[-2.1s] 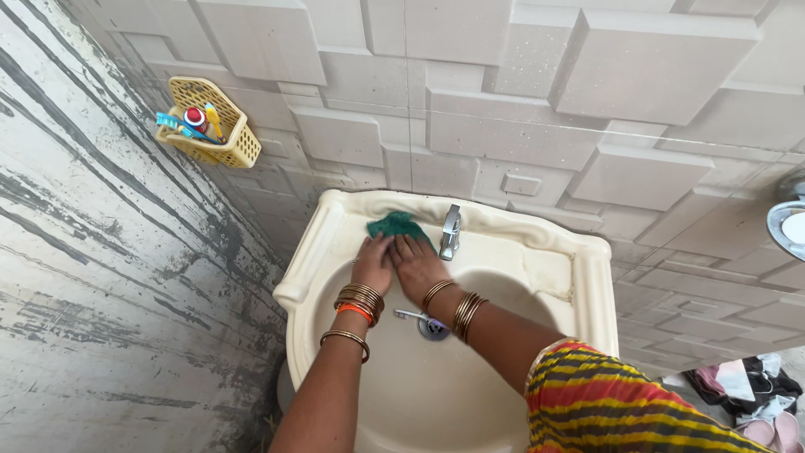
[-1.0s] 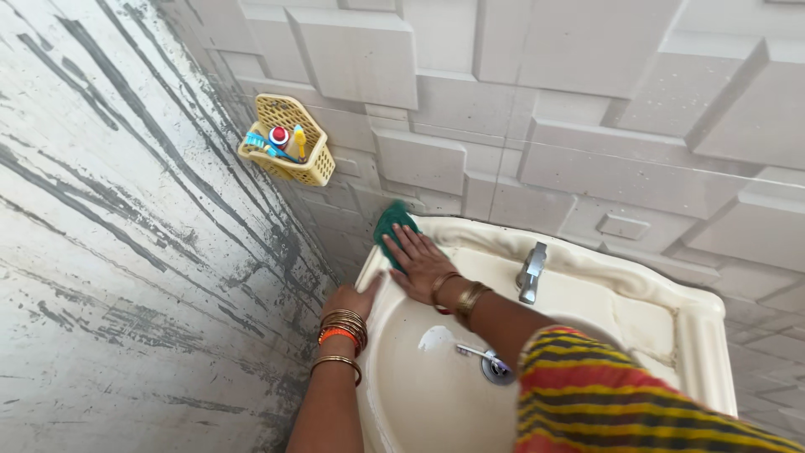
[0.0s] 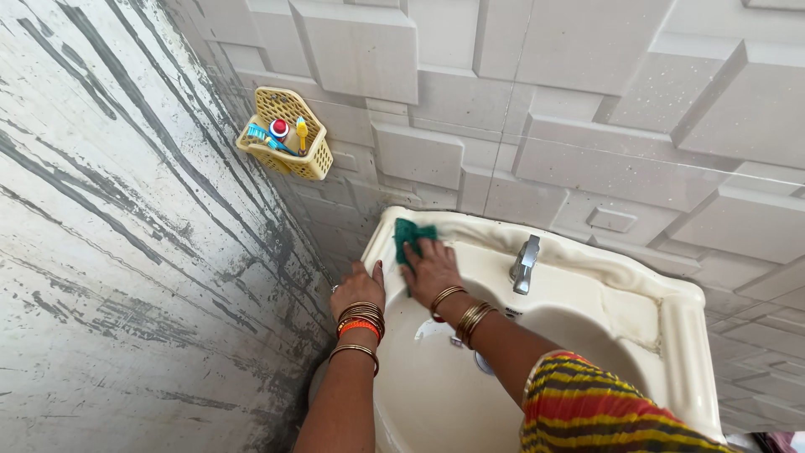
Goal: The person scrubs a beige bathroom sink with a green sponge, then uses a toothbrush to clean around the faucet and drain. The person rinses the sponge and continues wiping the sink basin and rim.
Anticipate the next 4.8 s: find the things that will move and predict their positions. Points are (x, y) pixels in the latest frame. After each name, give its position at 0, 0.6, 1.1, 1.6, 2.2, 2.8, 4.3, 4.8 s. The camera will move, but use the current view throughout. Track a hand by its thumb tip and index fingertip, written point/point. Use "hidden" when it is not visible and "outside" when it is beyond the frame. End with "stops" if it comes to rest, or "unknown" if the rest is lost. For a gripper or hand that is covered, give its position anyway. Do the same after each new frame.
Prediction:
green scrub sponge: (413, 239) (407, 250) (415, 262) (427, 272) (428, 264) (414, 247) (433, 250) (448, 255)
left hand: (378, 263)/(358, 276) (379, 267)/(357, 265) (386, 277)/(368, 261) outside outside (383, 271)/(362, 252) (382, 262)/(354, 256) (379, 260)/(354, 257)
right hand: (403, 273)/(412, 247) (414, 279)/(403, 260) (415, 277)/(410, 255) (436, 298)/(422, 272) (415, 301)/(413, 259) (406, 284)/(399, 257) (407, 270)/(416, 237) (435, 292)/(430, 239)

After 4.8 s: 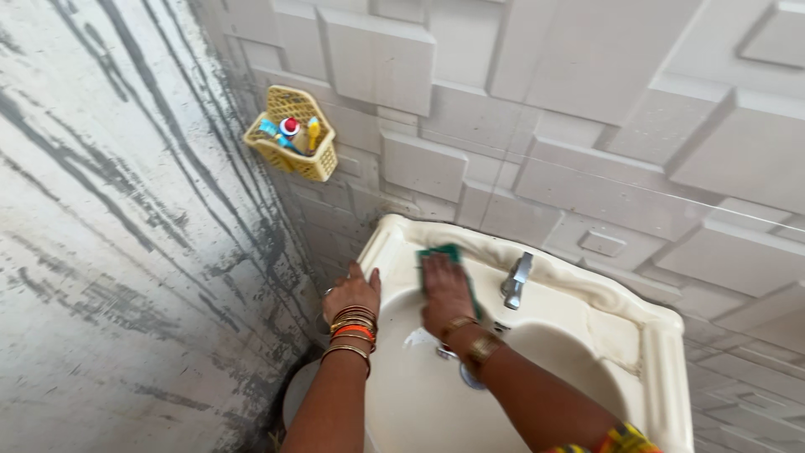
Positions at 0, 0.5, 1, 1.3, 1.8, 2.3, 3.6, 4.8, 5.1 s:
green scrub sponge: (444, 271) (438, 275) (423, 273) (424, 276) (411, 281) (443, 264) (424, 263) (474, 280) (471, 281)
right hand: (429, 307)/(427, 254) (440, 299)/(423, 257) (428, 301)/(401, 272) (435, 300)/(405, 273) (440, 303)/(410, 272) (441, 304)/(411, 265) (431, 292)/(404, 265) (469, 313)/(464, 265) (459, 307)/(457, 263)

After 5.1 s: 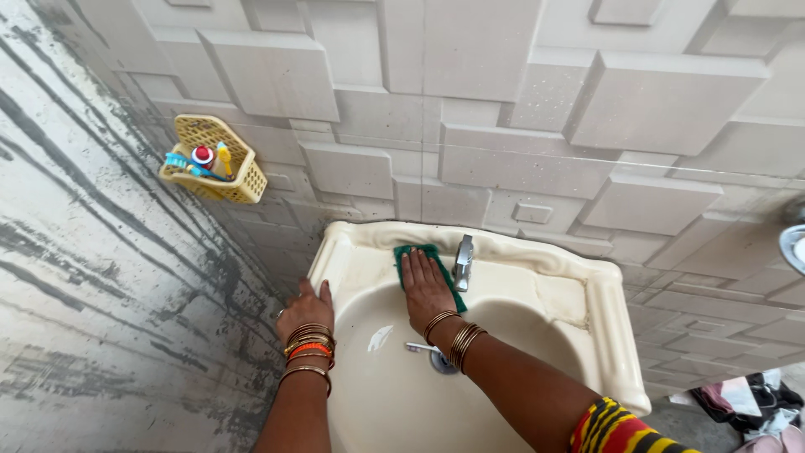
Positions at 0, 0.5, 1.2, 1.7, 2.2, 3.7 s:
green scrub sponge: (424, 269) (419, 267) (431, 270) (504, 278) (500, 270) (519, 278)
left hand: (324, 283)/(299, 284) (380, 292)/(360, 256) (392, 306)/(369, 259) (410, 313)/(387, 261) (471, 311)/(456, 259) (467, 263)/(464, 253)
right hand: (417, 296)/(407, 254) (427, 301)/(412, 255) (428, 305)/(415, 255) (519, 323)/(490, 274) (509, 307)/(488, 263) (535, 308)/(520, 268)

